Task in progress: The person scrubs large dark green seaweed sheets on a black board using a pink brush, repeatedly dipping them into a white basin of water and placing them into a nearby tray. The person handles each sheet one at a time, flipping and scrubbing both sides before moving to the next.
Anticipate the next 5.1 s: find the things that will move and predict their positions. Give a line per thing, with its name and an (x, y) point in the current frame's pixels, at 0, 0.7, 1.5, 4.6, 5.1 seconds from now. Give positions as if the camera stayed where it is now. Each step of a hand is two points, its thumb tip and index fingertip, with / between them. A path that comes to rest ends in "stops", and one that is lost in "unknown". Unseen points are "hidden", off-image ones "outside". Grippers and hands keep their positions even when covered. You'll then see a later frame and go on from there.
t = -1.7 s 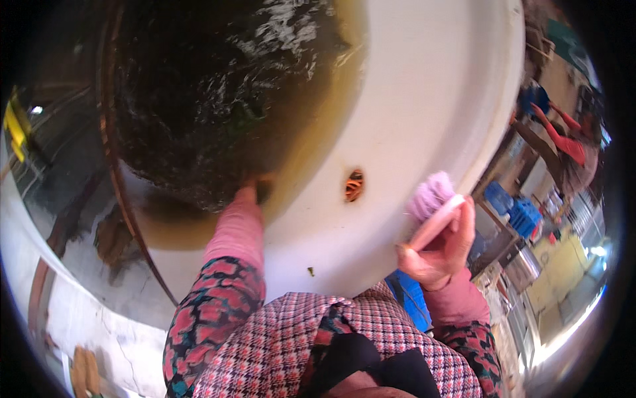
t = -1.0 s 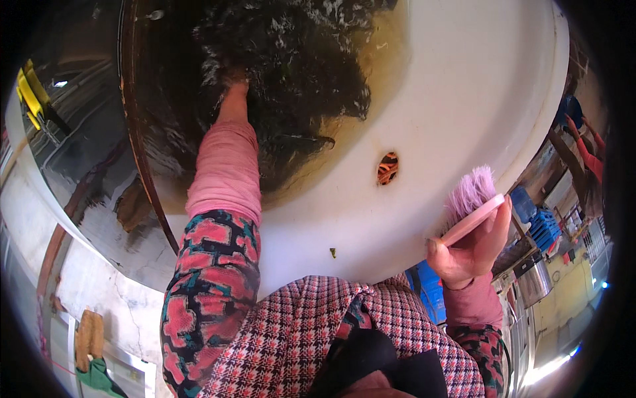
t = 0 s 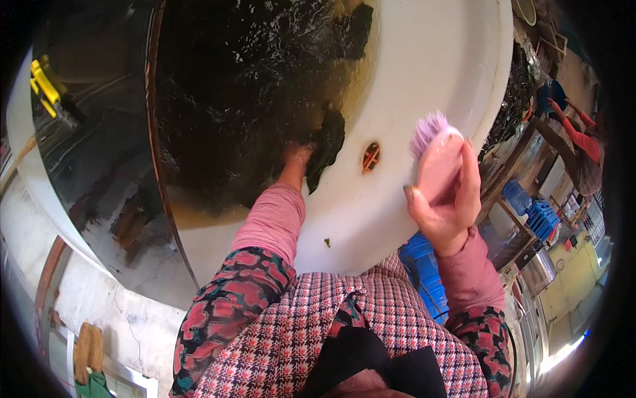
pink scrub brush: (438, 161) (424, 133) (411, 63) hidden hidden
dark green seaweed sheet: (326, 144) (332, 119) (87, 163) stops
left hand: (316, 143)/(303, 138) (324, 135)/(316, 120) (234, 200)/(215, 193) (243, 170)/(229, 165) (259, 170)/(251, 167)
right hand: (408, 188)/(465, 142) (401, 148)/(458, 110) (428, 24)/outside unknown

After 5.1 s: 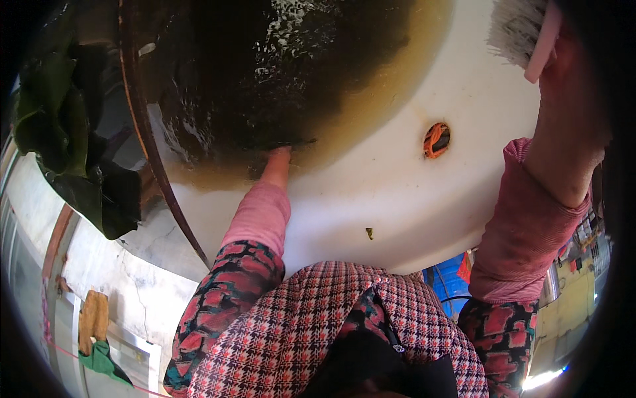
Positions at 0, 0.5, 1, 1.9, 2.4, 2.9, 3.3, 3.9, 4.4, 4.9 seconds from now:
pink scrub brush: hidden (509, 28) hidden outside outside (535, 17) (552, 24) (529, 4) hidden hidden
dark green seaweed sheet: (281, 137) (278, 99) (93, 256) (59, 119) (59, 119) (59, 119) (59, 119) (59, 119) (59, 119) hidden
dark green seaweed sheet: hidden hidden hidden hidden hidden hidden hidden (268, 24) (200, 59) (33, 89)
left hand: (285, 127)/(276, 123) (275, 138)/(275, 132) unknown

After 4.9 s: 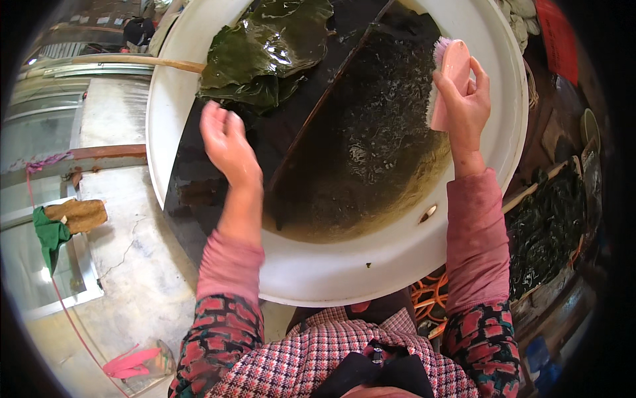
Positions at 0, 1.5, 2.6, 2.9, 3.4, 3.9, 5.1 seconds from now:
pink scrub brush: (449, 82) (441, 124) (453, 94) (494, 113) (492, 119) (458, 107) (459, 109)
dark green seaweed sheet: hidden (334, 221) (230, 129) (230, 129) (230, 129) (230, 129) hidden
dark green seaweed sheet: hidden hidden hidden hidden hidden (371, 185) (239, 117)
left hand: (233, 116)/(217, 105) (328, 238)/(330, 237) (280, 176)/(271, 161) (397, 166)/(392, 125) (393, 200)/(391, 189) (367, 205)/(367, 194) (324, 199)/(306, 174)
right hand: (434, 73)/(464, 61) (426, 76)/(457, 51) (444, 66)/(468, 51) (499, 67)/(514, 56) (502, 96)/(524, 82) (458, 65)/(484, 55) (450, 66)/(476, 47)

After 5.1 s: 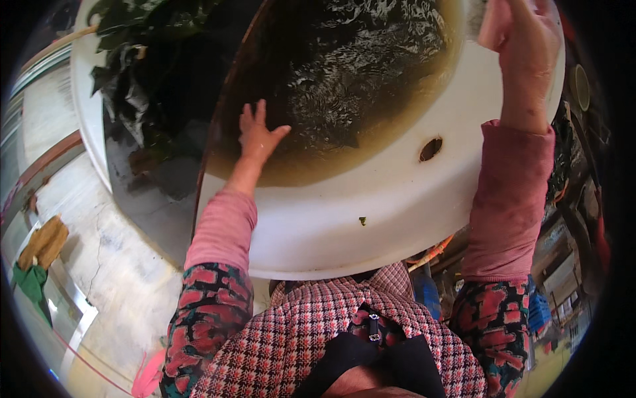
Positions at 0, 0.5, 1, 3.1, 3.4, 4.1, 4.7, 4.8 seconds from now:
pink scrub brush: (492, 24) (498, 30) (504, 37) hidden hidden (513, 47) (466, 37) (472, 71)
dark green seaweed sheet: hidden hidden (369, 118) (174, 20) stops
dark green seaweed sheet: hidden hidden hidden hidden hidden (340, 124) (325, 132) (298, 122)
left hand: (286, 128)/(260, 102) (332, 119)/(321, 121) (365, 114)/(356, 121) (338, 81)/(321, 51) (326, 78)/(308, 68) (343, 144)/(339, 137) (306, 127)/(304, 101) (268, 123)/(266, 89)

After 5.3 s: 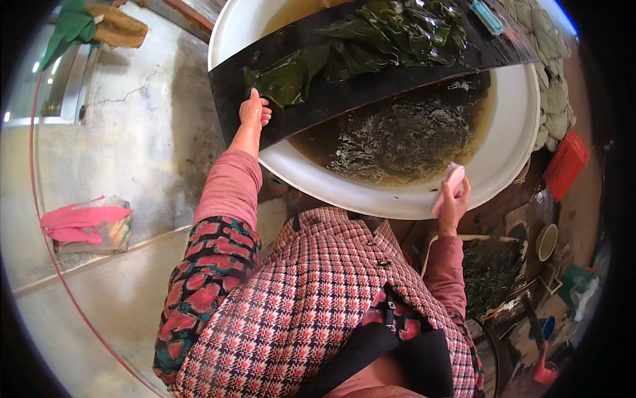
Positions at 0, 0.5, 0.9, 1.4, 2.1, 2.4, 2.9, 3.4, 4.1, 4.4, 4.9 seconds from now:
pink scrub brush: (449, 188) (453, 186) (451, 184) (420, 155) (292, 105) (310, 80) (306, 90) (326, 115) (323, 134) (325, 69) (306, 81)
dark green seaweed sheet: (281, 80) (269, 85) (279, 89) (293, 95) (301, 91) (287, 87) (293, 91) (293, 91) (310, 124) (307, 130) (301, 136)
left hand: (256, 85)/(267, 99) (284, 113)/(278, 99) (282, 120)/(278, 107) (285, 117)/(280, 113) (297, 125)/(280, 102) (295, 127)/(281, 104) (222, 132)/(220, 136) (242, 161)/(237, 168) (318, 163)/(310, 137) stops
right hand: (444, 183)/(462, 176) (445, 180)/(463, 175) (445, 180)/(462, 174) (409, 149)/(429, 136) (293, 99)/(290, 77) (309, 92)/(318, 71) (305, 109)/(316, 79) (325, 133)/(333, 103) (325, 134)/(327, 109) (320, 85)/(332, 65) (307, 96)/(318, 77)

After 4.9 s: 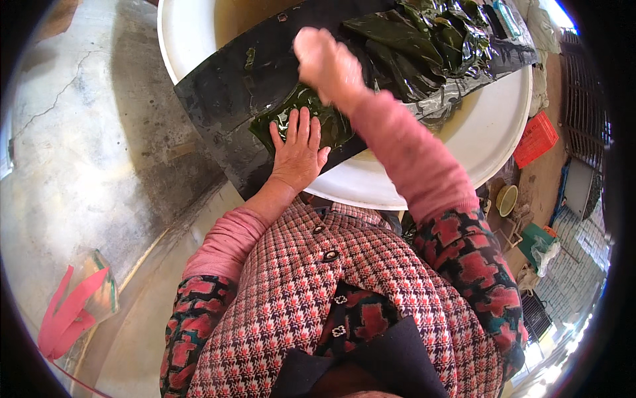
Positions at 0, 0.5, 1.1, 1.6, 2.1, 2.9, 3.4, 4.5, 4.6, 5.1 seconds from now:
pink scrub brush: (308, 48) (410, 151) (423, 164) (301, 77) (290, 70) (412, 154) (430, 171) (325, 138) (302, 118) (296, 43)
dark green seaweed sheet: (303, 117) (325, 100) (283, 97) (274, 105) (275, 104) (304, 118) (315, 140) (305, 88) (306, 83) (310, 107)
left hand: (325, 150)/(314, 121) (310, 111)/(296, 89) (277, 122)/(273, 130) (291, 111)/(281, 83) (294, 114)/(283, 87) (300, 134)/(294, 98) (290, 164)/(311, 135) (314, 157)/(308, 126) (315, 160)/(308, 128) (320, 165)/(313, 131)
right hand: (311, 68)/(322, 44) (400, 154)/(423, 133) (414, 164)/(437, 148) (302, 100)/(315, 78) (293, 91)/(310, 59) (403, 156)/(427, 141) (423, 171)/(444, 162) (329, 156)/(336, 120) (305, 137)/(308, 99) (299, 70)/(292, 48)

